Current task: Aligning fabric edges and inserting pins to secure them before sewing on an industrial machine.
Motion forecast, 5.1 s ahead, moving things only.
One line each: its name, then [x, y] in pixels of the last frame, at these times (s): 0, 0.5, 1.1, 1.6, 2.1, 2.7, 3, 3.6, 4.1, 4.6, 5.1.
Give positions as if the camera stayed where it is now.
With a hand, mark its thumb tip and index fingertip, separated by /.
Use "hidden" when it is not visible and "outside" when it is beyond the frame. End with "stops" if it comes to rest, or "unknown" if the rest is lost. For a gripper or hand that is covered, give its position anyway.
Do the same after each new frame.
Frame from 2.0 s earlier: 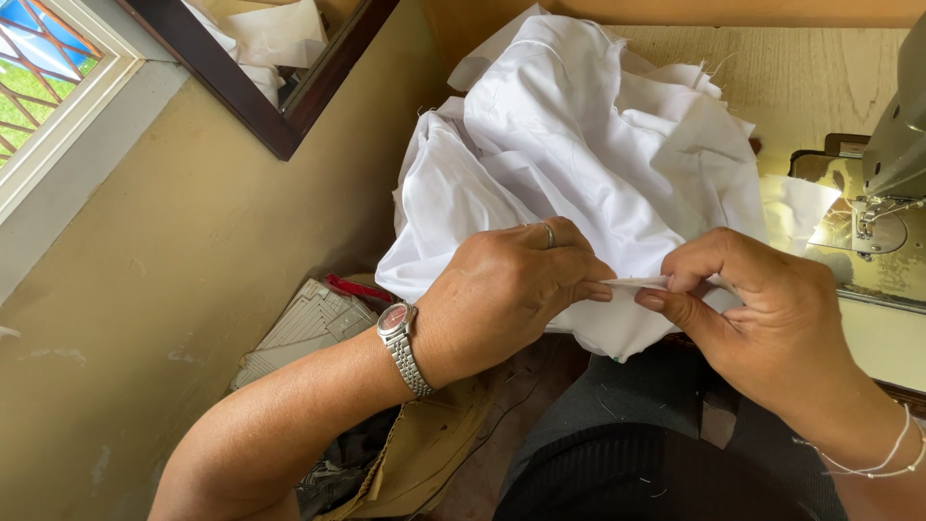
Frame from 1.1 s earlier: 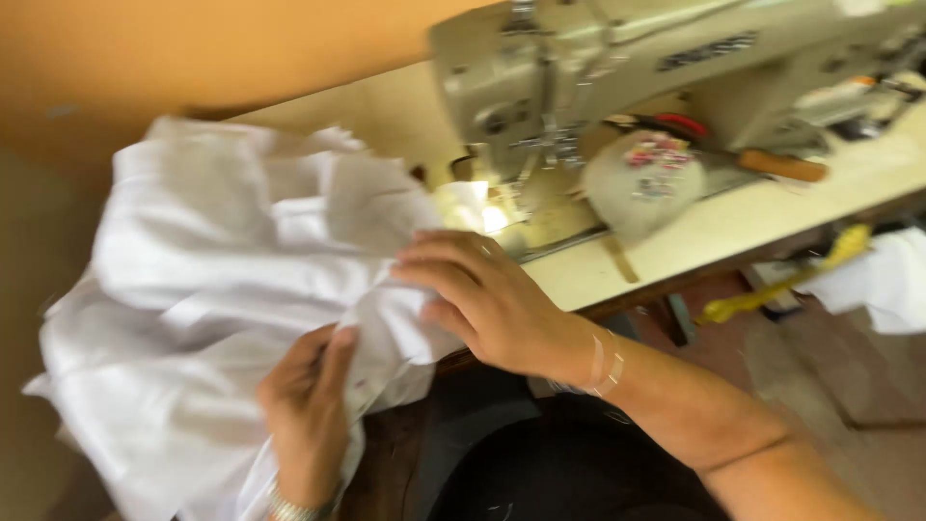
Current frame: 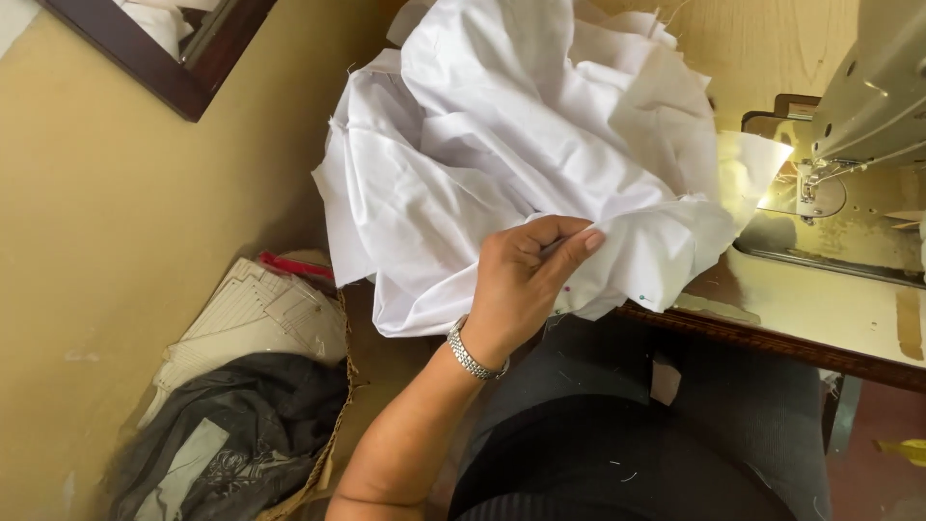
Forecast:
white fabric garment: [521, 159] [508, 170] [498, 167] [503, 165] [504, 168] [512, 178] [519, 173] [522, 168] [521, 166] stops
left hand: [594, 232]/[598, 235] [580, 241]/[583, 244] [574, 249]/[577, 249] [579, 258]/[586, 249] [581, 258]/[582, 253] [585, 277]/[595, 272] [558, 273]/[569, 266] [535, 317]/[539, 270] [522, 312]/[533, 284] [503, 293]/[515, 267] [497, 271]/[511, 254]

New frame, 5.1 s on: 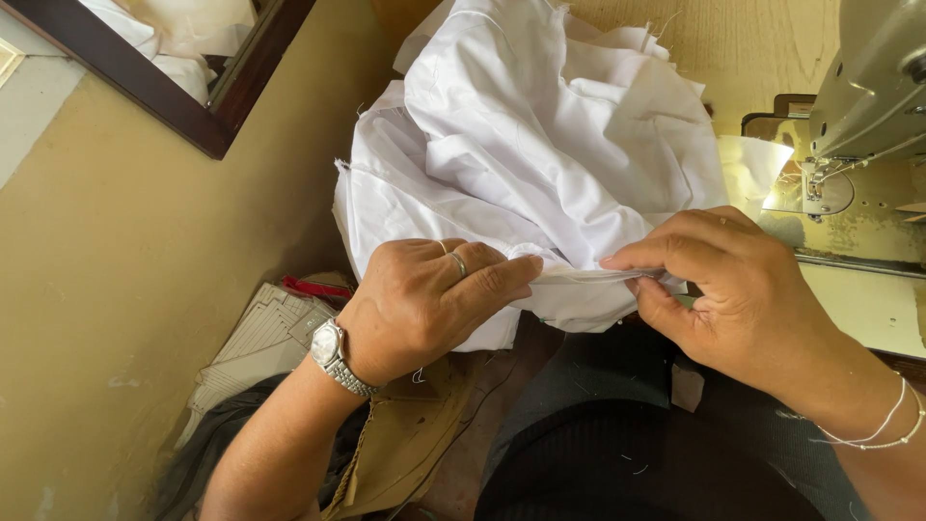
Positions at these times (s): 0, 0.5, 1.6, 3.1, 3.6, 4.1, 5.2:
white fabric garment: [527, 174] [530, 170] [526, 173] [549, 145] [545, 172] [533, 176] [534, 184]
pearl-headed straight pin: hidden hidden hidden [553, 276] [591, 300] [596, 298] hidden
left hand: [514, 274]/[527, 256] [577, 282]/[551, 219] [616, 280]/[571, 284] [599, 202]/[601, 202] [651, 223]/[653, 224] [668, 225]/[671, 230] [671, 249]/[671, 251]
right hand: [634, 277]/[616, 257] [635, 275]/[636, 260] [628, 285]/[630, 267] outside outside outside [692, 293]/[688, 338]

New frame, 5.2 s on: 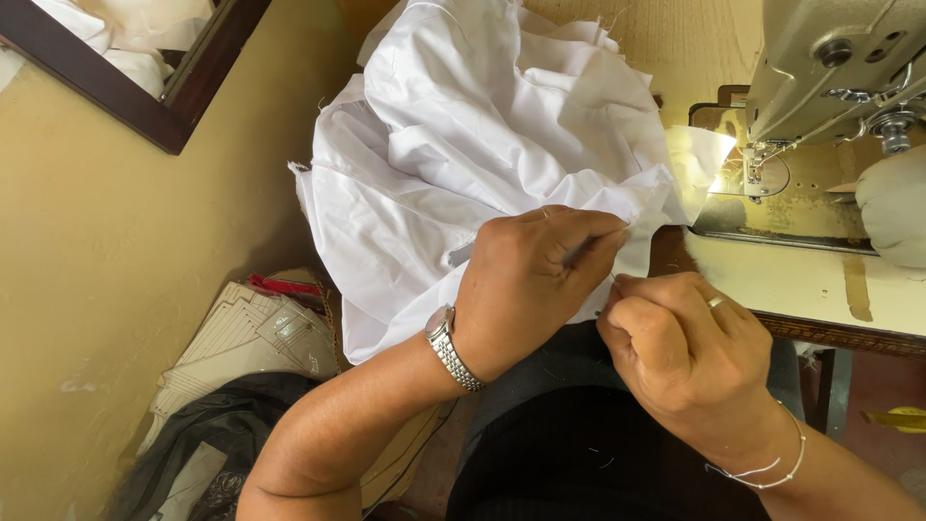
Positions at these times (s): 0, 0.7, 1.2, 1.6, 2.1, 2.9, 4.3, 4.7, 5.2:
pearl-headed straight pin: hidden hidden [541, 307] [494, 311] [465, 272] [452, 288] hidden hidden hidden
ball-headed straight pin: [615, 284] [609, 282] [587, 286] [569, 290] [548, 293] [536, 284] hidden hidden hidden
left hand: [615, 235]/[615, 238] [608, 225]/[610, 226] [602, 245]/[611, 244] [548, 249]/[554, 256] [453, 222]/[459, 228] [446, 229]/[431, 235] [449, 319]/[454, 327] [442, 295]/[452, 314] [444, 289]/[457, 308]
right hand: [636, 278]/[631, 320] [617, 289]/[637, 280] [611, 295]/[658, 299] [620, 299]/[646, 279] [657, 240]/[649, 170] [674, 229]/[675, 211] [691, 220]/[673, 225] [705, 214]/[675, 226] [698, 223]/[692, 224]

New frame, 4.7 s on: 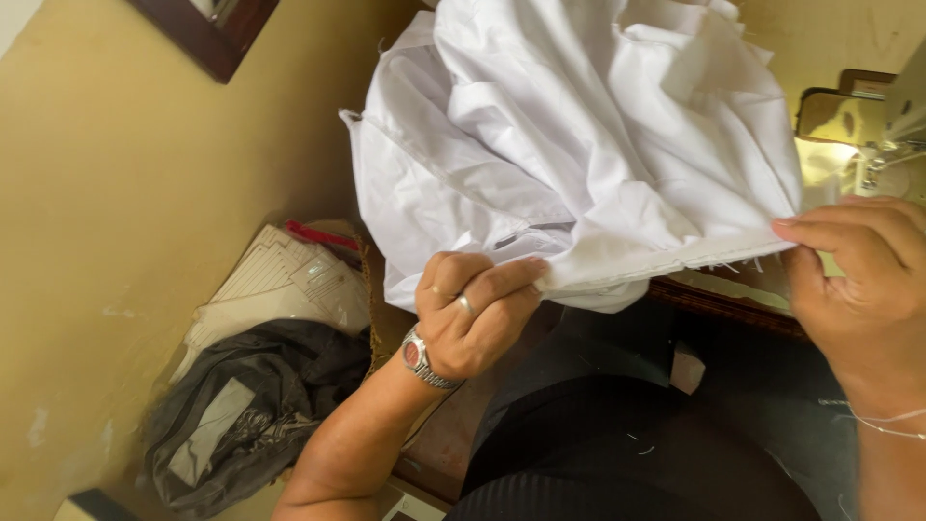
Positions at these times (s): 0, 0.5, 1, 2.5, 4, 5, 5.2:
white fabric garment: [572, 145] [575, 145] [565, 151] [526, 152] [655, 140] [623, 113] [605, 119]
left hand: [524, 276]/[529, 298] [529, 270]/[537, 293] [557, 289]/[562, 313] [424, 227]/[359, 241] [489, 181]/[457, 38] [772, 225]/[829, 214] [747, 219]/[741, 187]
right hand: [821, 218]/[785, 228] [799, 226]/[793, 227] [605, 331]/[630, 274] [670, 285]/[658, 253] [782, 266]/[780, 236] [720, 256]/[755, 216] [727, 261]/[768, 214]

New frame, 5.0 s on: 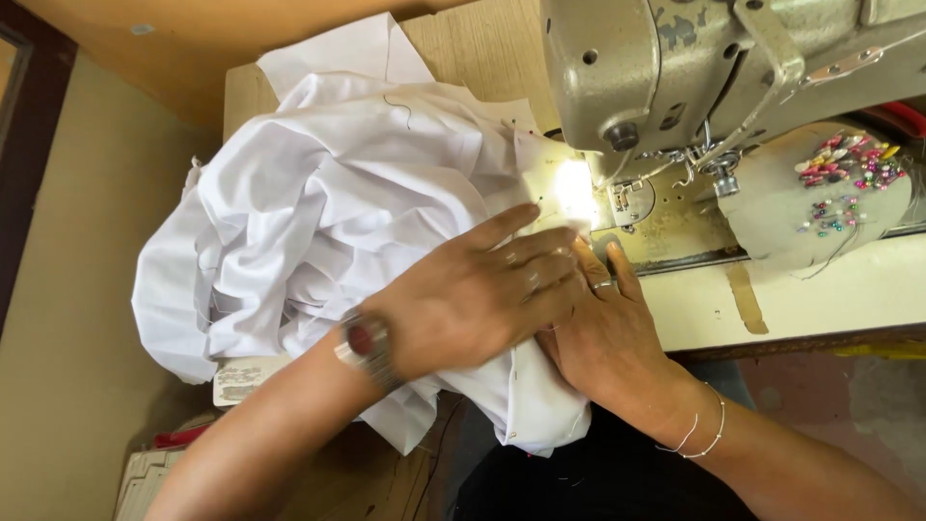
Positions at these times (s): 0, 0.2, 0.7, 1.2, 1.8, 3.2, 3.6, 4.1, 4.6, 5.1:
white fabric garment: [369, 246] [368, 245] [370, 255] [380, 263] stops
left hand: [529, 306]/[568, 278] [534, 277]/[525, 239] [535, 275]/[570, 236] [559, 256]/[608, 233] [560, 233]/[563, 250] [577, 242]/[562, 257] [578, 241]/[558, 260] [591, 251]/[569, 266] [581, 247]/[574, 260] [566, 296]/[587, 252]
right hand: [533, 315]/[544, 266] [536, 323]/[545, 269] [618, 286]/[619, 249] [622, 316]/[600, 278] [616, 295]/[602, 260] [594, 241]/[613, 239] [594, 243]/[608, 247] [599, 241]/[598, 251] [618, 246]/[609, 233] [625, 305]/[606, 301]

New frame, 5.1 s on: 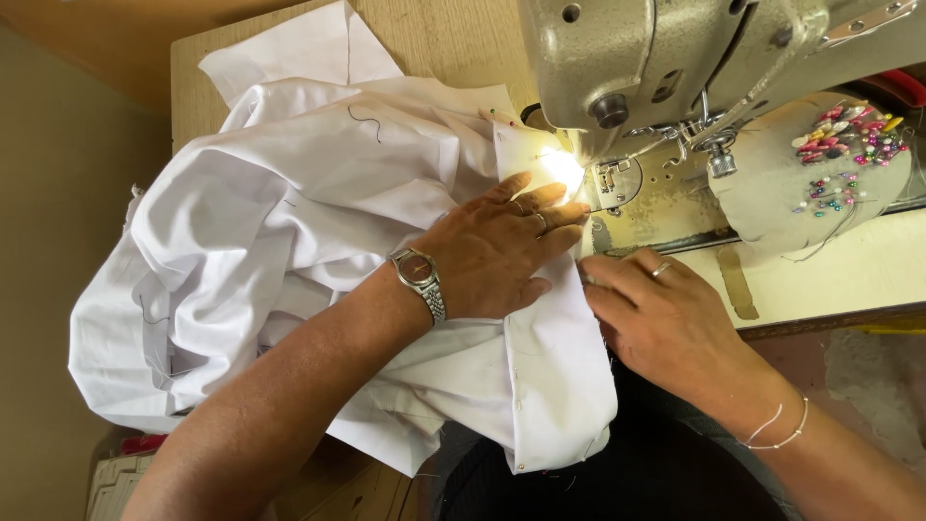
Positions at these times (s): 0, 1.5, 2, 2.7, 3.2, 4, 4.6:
white fabric garment: [350, 258] [369, 238] [365, 230] [370, 229] [369, 247] [381, 283] [365, 256]
left hand: [551, 286]/[572, 238] [588, 232]/[579, 187] [579, 224]/[587, 169] [582, 244]/[611, 213] [561, 267]/[597, 258] [610, 394]/[565, 334] [535, 332]/[526, 309]
right hand: [612, 293]/[593, 290] [633, 232]/[612, 231] [629, 234]/[607, 231] [658, 389]/[634, 376] [607, 430]/[589, 417] [563, 504]/[538, 419] [595, 367]/[588, 354]

